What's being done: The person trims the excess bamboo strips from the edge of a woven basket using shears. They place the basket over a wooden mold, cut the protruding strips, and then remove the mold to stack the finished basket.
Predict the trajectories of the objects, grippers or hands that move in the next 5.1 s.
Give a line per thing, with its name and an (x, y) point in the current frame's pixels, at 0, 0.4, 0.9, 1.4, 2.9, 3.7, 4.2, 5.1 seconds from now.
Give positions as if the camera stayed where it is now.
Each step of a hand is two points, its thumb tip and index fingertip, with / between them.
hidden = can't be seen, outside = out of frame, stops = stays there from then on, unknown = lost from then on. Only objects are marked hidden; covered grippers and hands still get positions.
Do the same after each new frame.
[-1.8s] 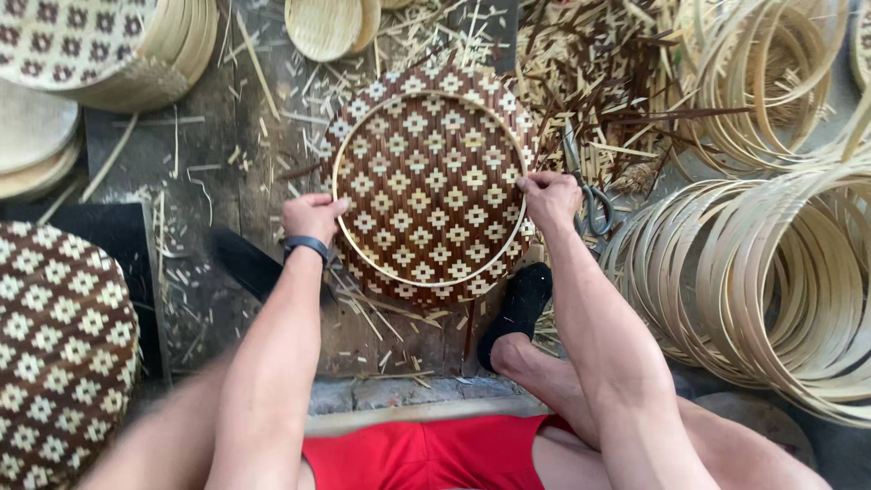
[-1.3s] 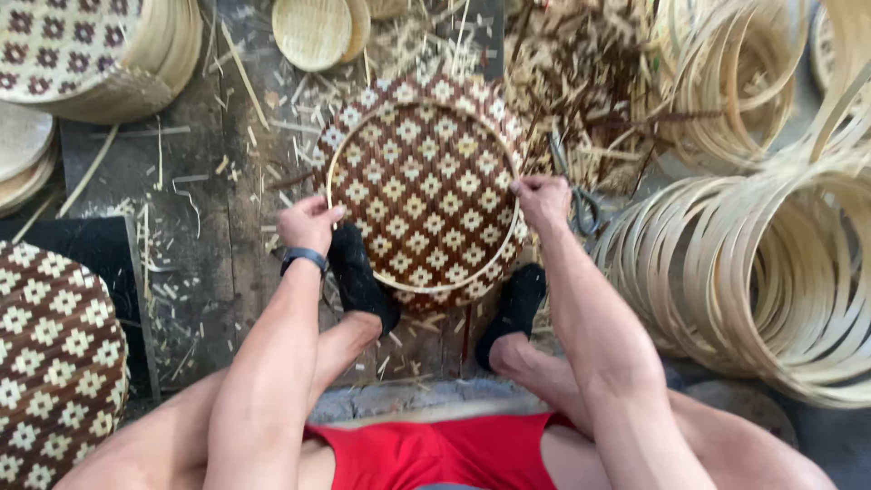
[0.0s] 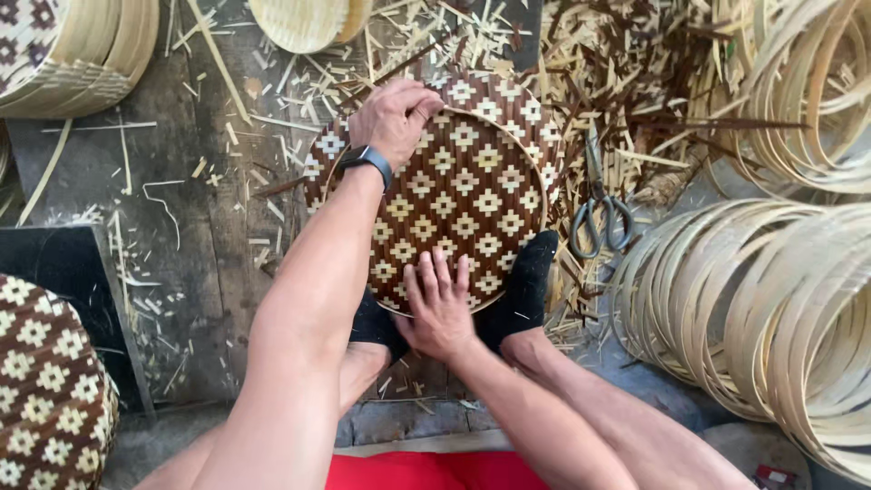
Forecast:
thin bamboo hoop: (435, 214) (449, 218) (448, 222) (438, 224) (417, 232) (427, 245) (448, 241) (453, 257)
brown and cream woven basket mat: (435, 201) (448, 208) (448, 217) (440, 222) (417, 234) (428, 251) (449, 247) (456, 262)
round wooden mold: hidden hidden hidden hidden hidden hidden (448, 239) (455, 257)
left hand: (440, 107)/(435, 109) (447, 109)/(445, 104) (453, 98)/(439, 121) (445, 103)/(424, 125) (317, 174)/(328, 209) (305, 219)/(308, 229) (294, 198)/(336, 201) (420, 259)/(401, 214)
right hand: (398, 318)/(410, 269) (419, 242)/(425, 234) (511, 87)/(505, 95) (532, 143)/(523, 168) (401, 121)/(417, 92) (523, 246)/(537, 245) (593, 221)/(570, 219) (492, 265)/(506, 212)

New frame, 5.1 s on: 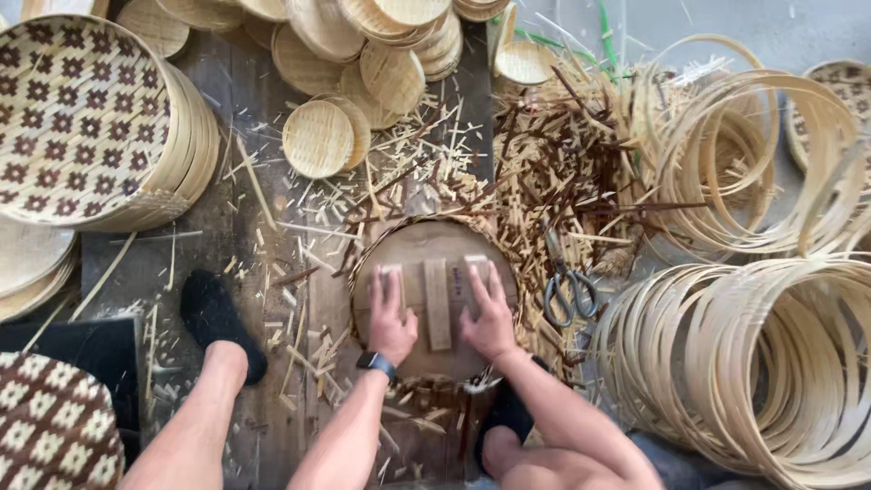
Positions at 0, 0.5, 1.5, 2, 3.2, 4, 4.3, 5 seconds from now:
thin bamboo hoop: (434, 302) (431, 308) (416, 301) (419, 291) (419, 297) (424, 303) stops
brown and cream woven basket mat: (434, 302) (431, 308) (416, 301) (419, 291) (419, 297) (424, 303) stops
round wooden mold: (435, 302) (434, 307) (417, 300) (419, 291) (417, 297) (424, 305) stops
metal shears: (563, 278) (560, 294) (522, 301) (517, 284) (505, 270) (500, 259) (514, 271) (487, 257)
left hand: (409, 311)/(390, 270) (413, 290)/(414, 250) (460, 340)/(465, 289) (449, 344)/(470, 299) (418, 355)/(450, 333) (478, 267)/(402, 252) (477, 281)/(408, 249) (480, 301)/(422, 251)
right hand: (467, 308)/(469, 260) (547, 318)/(575, 304) (529, 317)/(546, 318) (531, 299)/(550, 290) (527, 277)/(535, 270) (518, 272)/(538, 258) (538, 279)/(545, 272) (514, 266)/(528, 246)

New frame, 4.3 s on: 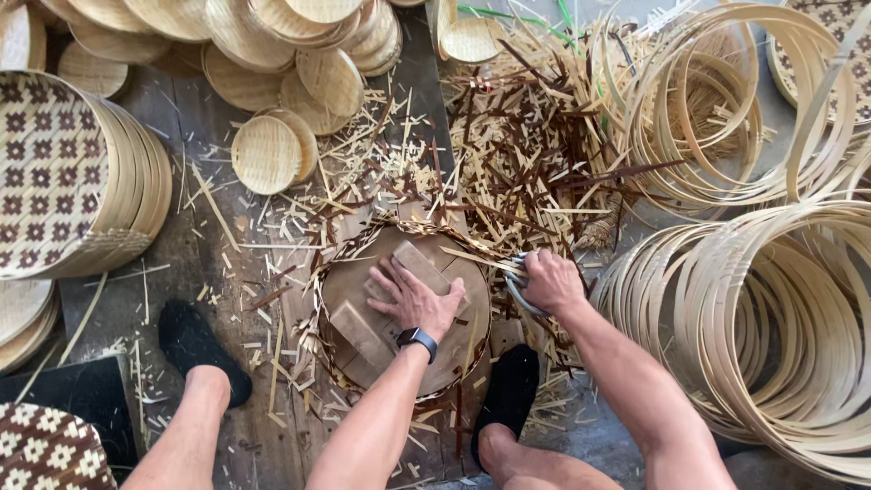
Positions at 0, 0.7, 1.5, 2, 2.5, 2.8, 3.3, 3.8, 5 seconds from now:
metal shears: (506, 265) (477, 254) (508, 273) (498, 273) (490, 271) (486, 271) (485, 263) (501, 273) (492, 269)
left hand: (459, 283)/(385, 259) (465, 303)/(399, 260) (456, 353)/(431, 278) (444, 367)/(439, 288) (431, 377)/(442, 306) (411, 381)/(440, 317) (408, 378)/(441, 338) (396, 385)/(427, 351) (456, 326)/(400, 264)
right hand: (526, 273)/(533, 265) (500, 262)/(513, 240) (521, 277)/(532, 262) (506, 277)/(525, 261) (499, 273)/(521, 252) (510, 276)/(511, 258) (501, 265)/(515, 266) (500, 282)/(522, 268) (523, 277)/(527, 278)

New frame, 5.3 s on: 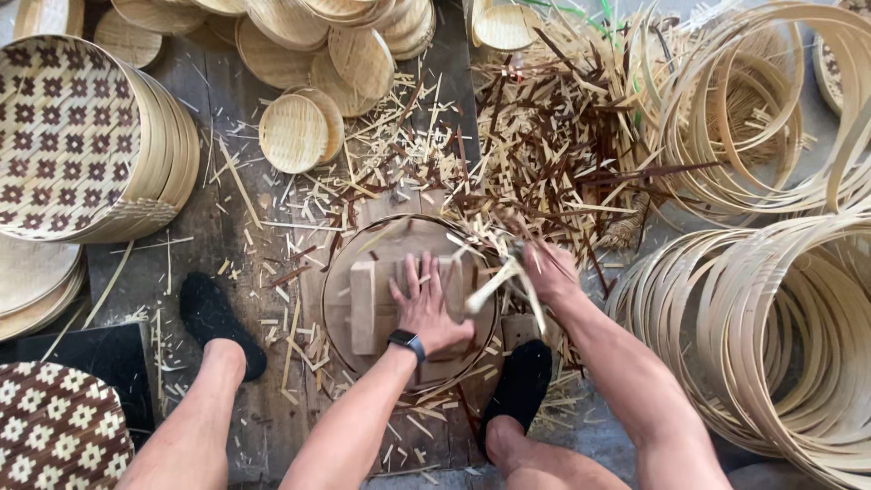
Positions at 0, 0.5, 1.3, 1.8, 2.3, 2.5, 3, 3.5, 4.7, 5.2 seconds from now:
thin bamboo hoop: (410, 304) (409, 305) (425, 300) (425, 294) (421, 290) (418, 292) (418, 275) (418, 285) (344, 266) (387, 284)
brown and cream woven basket mat: (410, 304) (409, 305) (425, 300) (425, 294) (421, 290) (418, 292) (418, 275) (418, 285) (345, 269) (387, 284)
round wooden mold: (410, 304) (409, 306) (422, 309) (422, 302) (424, 295) (424, 296) (424, 276) (423, 283) (502, 343) (480, 294)
metal shears: (514, 255) (510, 256) (575, 239) stops
left hand: (469, 329)/(431, 257) (460, 349)/(441, 270) (461, 230)/(449, 229) (394, 233)/(386, 230) (349, 272)/(343, 274) (346, 301)/(347, 304) (394, 349)/(389, 352) (397, 348)/(395, 356) (274, 256)/(259, 227) (298, 238)/(305, 233)
right hand: (530, 253)/(534, 255) (521, 260)/(530, 260) (503, 293)/(507, 295) (500, 313)/(510, 312) (500, 310)/(509, 311) (498, 308)/(505, 311) (499, 309)/(501, 306) (499, 303)/(514, 291) (549, 329)/(522, 322) (550, 305)/(519, 306)

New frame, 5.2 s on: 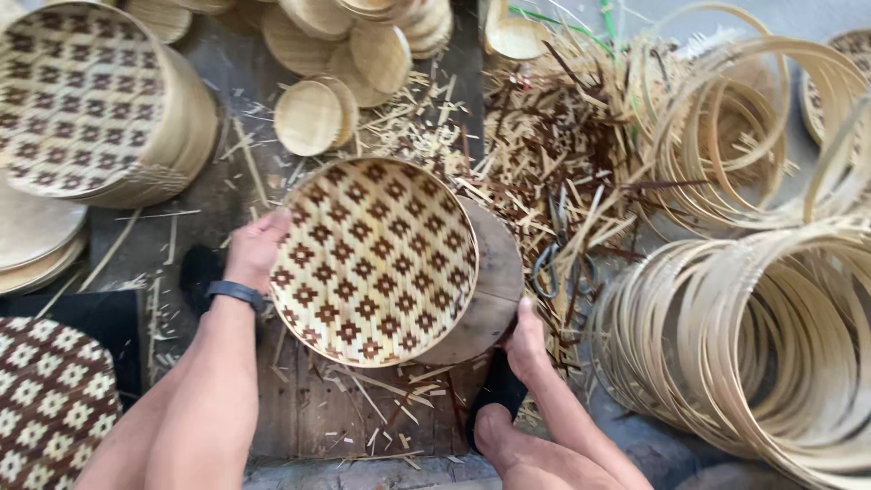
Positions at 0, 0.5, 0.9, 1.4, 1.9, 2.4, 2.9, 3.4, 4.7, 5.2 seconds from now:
thin bamboo hoop: (373, 261) (421, 260) (437, 242) (36, 85) (40, 86) (28, 114) stops
brown and cream woven basket mat: (373, 261) (422, 258) (433, 243) (6, 83) (18, 83) outside stops
round wooden mold: (460, 283) (428, 289) (405, 292) (403, 266) (407, 252) (392, 256) (362, 297) (362, 297) (362, 297) hidden
brown and cream woven mat: (41, 406) (41, 406) (41, 406) (41, 406) (41, 406) (41, 406) outside outside (234, 170) (393, 259)
left hand: (285, 213)/(292, 209) (492, 296)/(478, 276) (421, 343)/(433, 318) (164, 174)/(172, 152) (149, 167)/(163, 148) (142, 200)/(110, 165) (156, 417)/(90, 416) outside (209, 290)/(206, 282) (333, 281)/(306, 274)
right hand: (526, 297)/(496, 298) (520, 321)/(510, 314) (523, 318)/(512, 319) (536, 296)/(528, 299) (528, 277)/(525, 282) (512, 283)/(503, 288) (476, 315)/(471, 319) (484, 307)/(477, 310) (515, 284)/(487, 289) (478, 269)/(483, 267)

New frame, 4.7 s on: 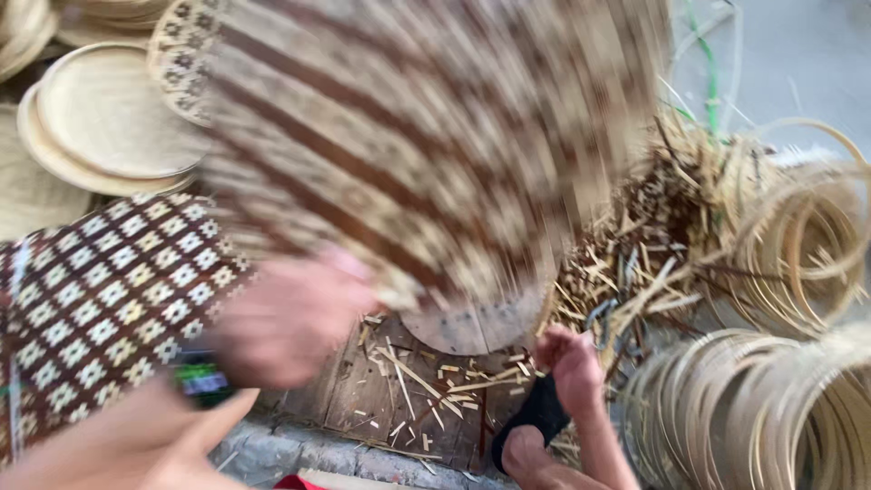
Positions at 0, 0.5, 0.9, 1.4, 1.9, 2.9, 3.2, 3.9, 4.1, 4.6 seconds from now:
brown and cream woven mat: (429, 143) (469, 275) (472, 278) (476, 280) (480, 262) (478, 279) (478, 283) (483, 268) stops
left hand: (365, 236)/(362, 228) (410, 276)/(386, 262) (398, 265)/(387, 259) (404, 268)/(399, 259) (444, 356)/(487, 311) (448, 347)/(485, 318) (454, 355)/(490, 318) (464, 347)/(494, 308) (466, 342)/(486, 306) (520, 244)/(532, 243)
right hand: (583, 335)/(552, 332) (543, 311)/(545, 311) (550, 311)/(554, 307) (556, 313)/(557, 312) (551, 310)/(556, 309) (485, 253)/(507, 197) (489, 253)/(507, 203) (838, 431)/(850, 432) (857, 461)/outside (749, 448)/(746, 435)

